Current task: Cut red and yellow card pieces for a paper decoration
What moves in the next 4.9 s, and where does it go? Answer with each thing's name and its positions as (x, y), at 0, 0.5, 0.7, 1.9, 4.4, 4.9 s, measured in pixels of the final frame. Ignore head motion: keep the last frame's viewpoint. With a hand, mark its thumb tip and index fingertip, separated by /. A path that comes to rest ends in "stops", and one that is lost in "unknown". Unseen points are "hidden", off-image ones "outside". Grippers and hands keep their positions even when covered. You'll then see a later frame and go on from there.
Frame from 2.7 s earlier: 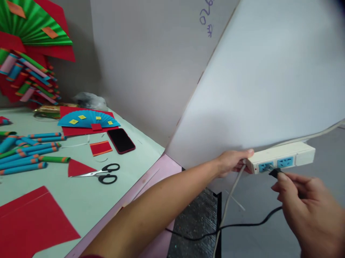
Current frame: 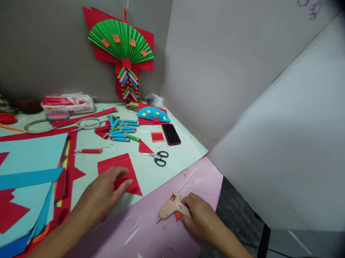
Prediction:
peach hot glue gun: (174, 206) (181, 153) (177, 154) (183, 153) hidden hidden
smartphone in red case: (171, 134) (171, 134) (171, 134) (171, 134) (126, 114) (124, 112)
left hand: (131, 179)/(128, 177) (124, 183)/(123, 184) (124, 186)/(123, 186) (122, 188)/(123, 188) unknown
right hand: (183, 216)/(182, 210) (188, 163)/(190, 164) (183, 160)/(186, 160) (183, 151)/(191, 149) (129, 117)/(133, 115) (124, 116)/(129, 114)

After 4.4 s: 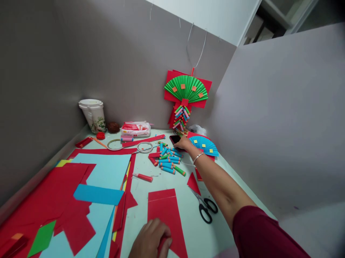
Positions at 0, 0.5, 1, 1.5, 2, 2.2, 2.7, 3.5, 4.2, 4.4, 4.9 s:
pile of colored paper rolls: (169, 159) (169, 159) (169, 159) (167, 160) (165, 165) (163, 165) (165, 165) (164, 165) (162, 163) (162, 161) (166, 160)
right hand: (177, 143)/(180, 141) (173, 141)/(177, 139) (173, 142)/(175, 140) (173, 152)/(175, 150) (171, 157)/(172, 156) (168, 156)/(170, 156) (170, 153)/(172, 150) (168, 155)/(170, 151) (169, 177)/(166, 165) (170, 170)/(168, 161) (128, 196)/(129, 188)

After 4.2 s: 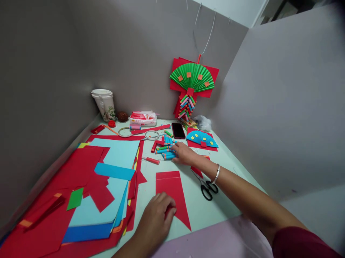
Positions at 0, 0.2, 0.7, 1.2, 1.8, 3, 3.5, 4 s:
peach hot glue gun: hidden hidden hidden (241, 200) (241, 200) (242, 195) (244, 185) (245, 191)
left hand: (172, 207)/(174, 212) (172, 208)/(174, 213) (172, 214)/(175, 215) (175, 232)/(179, 220) (112, 186)/(109, 168) unknown
right hand: (173, 161)/(170, 150) (174, 155)/(172, 147) (138, 173)/(138, 167) (127, 168)/(129, 165) (112, 178)/(111, 166) (244, 201)/(247, 207) (244, 190)/(249, 191) (211, 177)/(212, 178)

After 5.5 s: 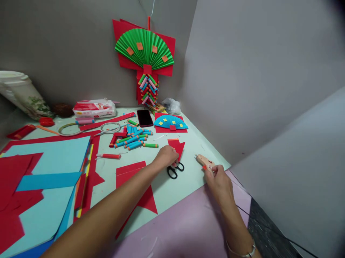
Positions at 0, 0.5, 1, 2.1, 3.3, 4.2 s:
red card triangle: (180, 148) (197, 155) (194, 160) (194, 160) (194, 160) hidden
left hand: (181, 158)/(178, 157) (194, 157)/(190, 153) (171, 159)/(170, 160) (80, 208)/(79, 191) (79, 210)/(78, 193) (84, 203)/(79, 190)
right hand: (208, 169)/(213, 173) (212, 166)/(213, 169) (206, 167)/(209, 168) (123, 163)/(125, 157) (97, 155)/(98, 155) (162, 143)/(165, 142)

